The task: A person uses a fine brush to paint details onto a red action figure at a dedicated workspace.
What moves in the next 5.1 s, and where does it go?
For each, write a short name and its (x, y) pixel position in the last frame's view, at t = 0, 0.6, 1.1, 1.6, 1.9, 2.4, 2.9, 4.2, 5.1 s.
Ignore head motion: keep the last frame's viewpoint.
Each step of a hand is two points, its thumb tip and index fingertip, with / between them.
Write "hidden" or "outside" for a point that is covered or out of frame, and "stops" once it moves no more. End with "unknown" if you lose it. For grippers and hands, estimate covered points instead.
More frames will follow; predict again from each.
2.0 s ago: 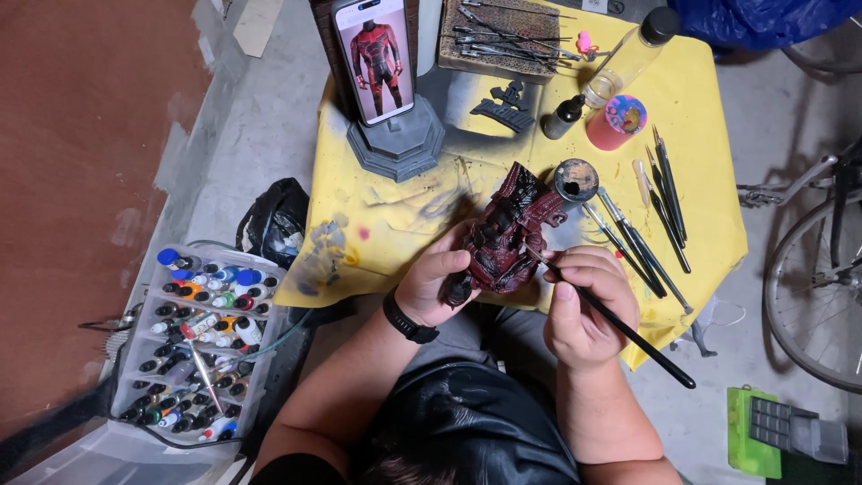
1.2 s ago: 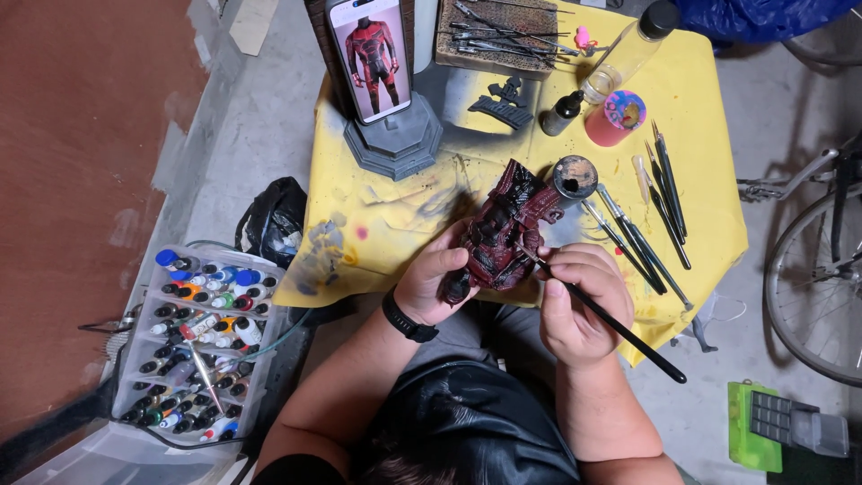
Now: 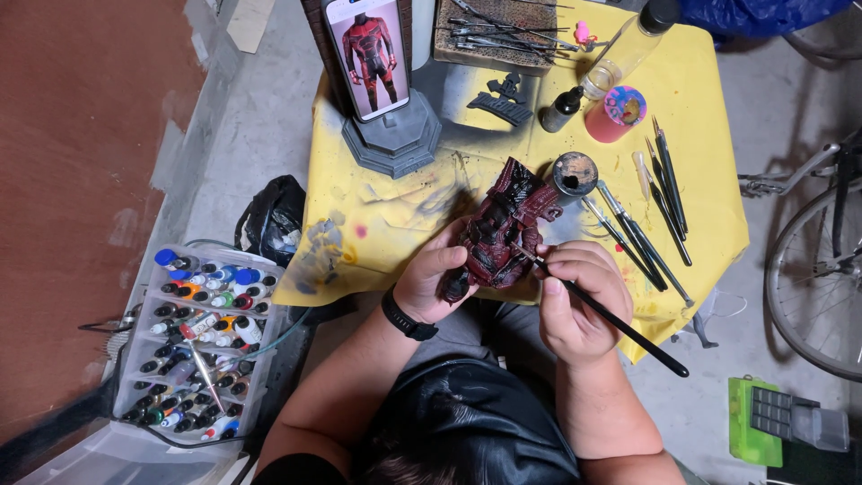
red and black action figure: (502, 233) (502, 232) (501, 233) (490, 216) (474, 181) (472, 171) (469, 180) (486, 216) (522, 160)
fine paintbrush with long black handle: (606, 315) (606, 313) (604, 312) (651, 297) (662, 266) (645, 260) (645, 259) (577, 263) (571, 240)
left hand: (472, 252)/(489, 213) (473, 251)/(489, 212) (472, 248)/(491, 210) (470, 242)/(466, 192) (458, 213)/(445, 157) (453, 198)/(455, 142) (444, 196)/(454, 151) (465, 168)/(484, 164) (446, 141)/(489, 139)
right hand: (549, 275)/(554, 268) (551, 274)/(554, 268) (548, 273)/(552, 267) (615, 273)/(618, 265) (634, 245)/(637, 242) (616, 238)/(619, 234) (616, 237)/(619, 233) (514, 258)/(568, 231) (509, 225)/(574, 211)

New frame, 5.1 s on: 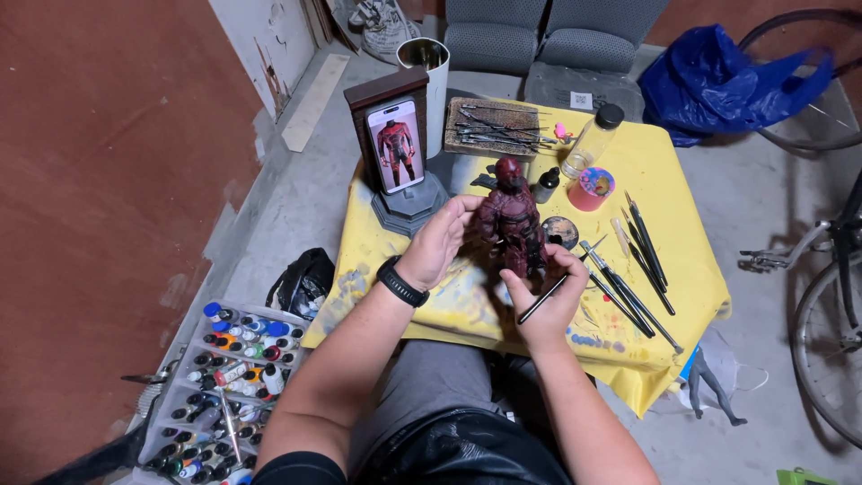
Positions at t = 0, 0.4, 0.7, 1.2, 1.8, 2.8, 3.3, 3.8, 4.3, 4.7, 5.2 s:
red and black action figure: (512, 220) (516, 202) (515, 199) (514, 199) (511, 164) (501, 162) (499, 161) (499, 159) (504, 161) (506, 190) (489, 241)
fine paintbrush with long black handle: (558, 284) (558, 275) (559, 273) (547, 269) (626, 286) (620, 287) (621, 288) (631, 302) (646, 263) stops
left hand: (451, 205)/(485, 204) (500, 246)/(494, 198) (497, 229)/(500, 199) (496, 217)/(500, 199) (489, 178)/(495, 157) (483, 179)/(488, 167) (476, 181)/(483, 169) (477, 178)/(484, 163) (480, 180)/(485, 163) (483, 212)/(489, 195) (464, 249)/(470, 246)
right hand: (505, 272)/(558, 260) (506, 261)/(567, 248) (503, 259)/(566, 247) (493, 257)/(550, 245) (599, 263)/(620, 260) (599, 265)/(616, 261) (600, 265)/(614, 261) (633, 275)/(615, 259) (615, 245)/(603, 248) (617, 250)/(607, 252) (625, 248)/(613, 249)

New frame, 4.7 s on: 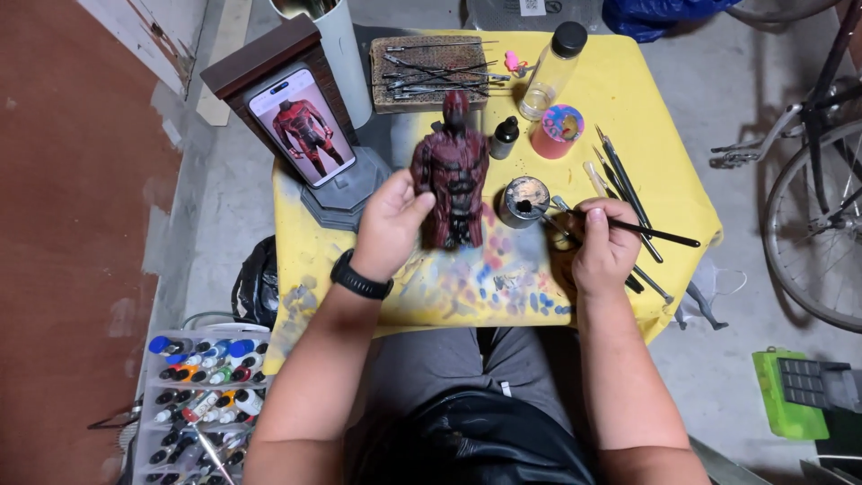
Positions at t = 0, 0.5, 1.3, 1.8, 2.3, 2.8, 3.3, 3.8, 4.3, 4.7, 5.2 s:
red and black action figure: (453, 172) (454, 231) (432, 247) stops
fine paintbrush with long black handle: (626, 226) (630, 219) (632, 220) (630, 231) (631, 232) (619, 280) (600, 321) (614, 329) (606, 323) (610, 313) (607, 311)
small black paint dropper bottle: (502, 140) (502, 140) (502, 140) (502, 140) (511, 133) (528, 268) (527, 321) (529, 313) stops
small black bottle cap: (509, 127) (509, 127) (509, 127) (509, 127) (519, 125) (562, 257) (558, 307) (563, 301) (566, 299) (567, 297) (556, 298)
left hand: (432, 194)/(436, 171) (422, 233)/(428, 227) (371, 234)/(387, 228) (494, 166)/(486, 128) (508, 152)/(506, 130) (535, 290)/(529, 248) (543, 343)/(531, 292) (542, 332)/(537, 286) (543, 330)/(535, 285) (543, 329)/(534, 285) (538, 326)/(529, 283)
right hand: (596, 207)/(584, 210) (605, 203)/(591, 205) (609, 201)/(596, 203) (611, 204)/(603, 196) (615, 207)/(607, 193) (604, 260)/(587, 241) (572, 306)/(572, 297) (572, 304)/(579, 306) (565, 312)/(564, 279) (565, 313)/(573, 278) (563, 309)/(569, 293)

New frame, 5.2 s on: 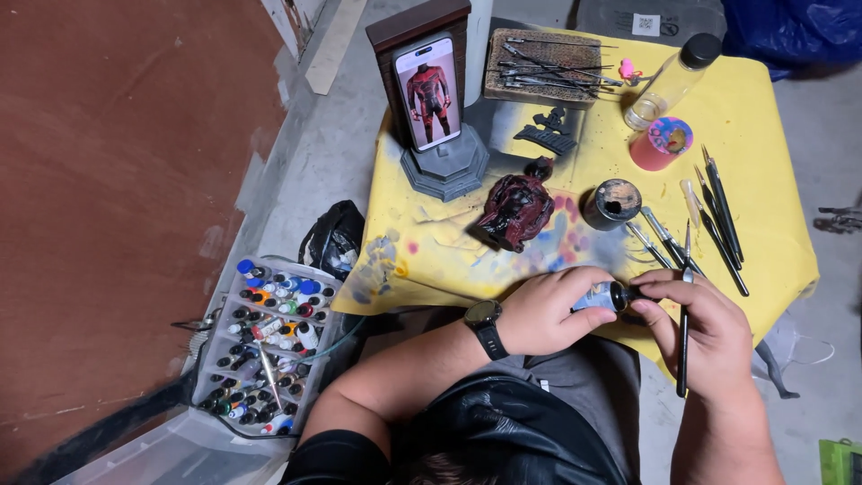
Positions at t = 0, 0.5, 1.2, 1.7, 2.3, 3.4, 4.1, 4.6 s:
fine paintbrush with long black handle: (684, 317) (724, 305) (716, 306) (716, 306) (718, 306) (678, 268) (722, 295) (710, 300)
small black paint dropper bottle: (598, 296) (588, 225) hidden hidden hidden (601, 225) (619, 291) (615, 291)
small black bottle cap: (633, 294) (684, 267) (679, 276) (678, 276) (680, 277) (635, 236) (658, 287) (655, 290)
left hand: (609, 314)/(606, 275) (581, 243)/(598, 209) (611, 179)/(619, 176) (617, 177)/(621, 177) (618, 176)/(623, 175) (602, 239)/(617, 212) (626, 302)/(635, 269) (618, 305)/(629, 270)
right hand: (637, 306)/(647, 292) (680, 277)/(702, 272) (673, 282)/(696, 279) (673, 281)/(696, 278) (674, 282)/(698, 280) (626, 247)/(641, 243) (667, 300)/(696, 272) (656, 304)/(679, 281)

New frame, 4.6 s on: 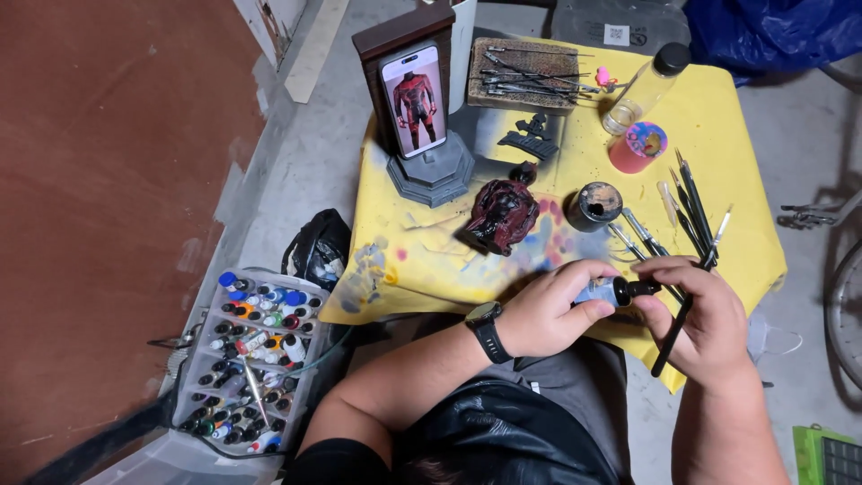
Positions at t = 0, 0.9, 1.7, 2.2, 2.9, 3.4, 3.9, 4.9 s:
red and black action figure: (501, 213) (501, 213) (505, 211) (510, 211) (515, 209) (514, 212) (527, 213) (532, 209)
fine paintbrush with long black handle: (691, 296) (682, 296) (615, 143) (725, 215) (675, 250) (676, 250) (643, 285) (650, 281)
small black paint dropper bottle: (602, 291) (597, 284) (589, 160) stops
small black bottle cap: (640, 288) (629, 282) (601, 151) (605, 144) stops
left hand: (606, 304)/(614, 270) (607, 300)/(607, 264) (512, 255)/(465, 219) (500, 244)/(471, 216) (492, 250)/(464, 210) (490, 256)/(461, 210) (503, 267)/(473, 214) (528, 277)/(478, 236)
right hand: (641, 302)/(662, 279) (632, 287)/(659, 282) (605, 156)/(612, 146) (687, 175)/(657, 169) (639, 222)/(632, 222) (642, 222)/(634, 223) (595, 269)/(602, 264) (592, 268)/(599, 261)

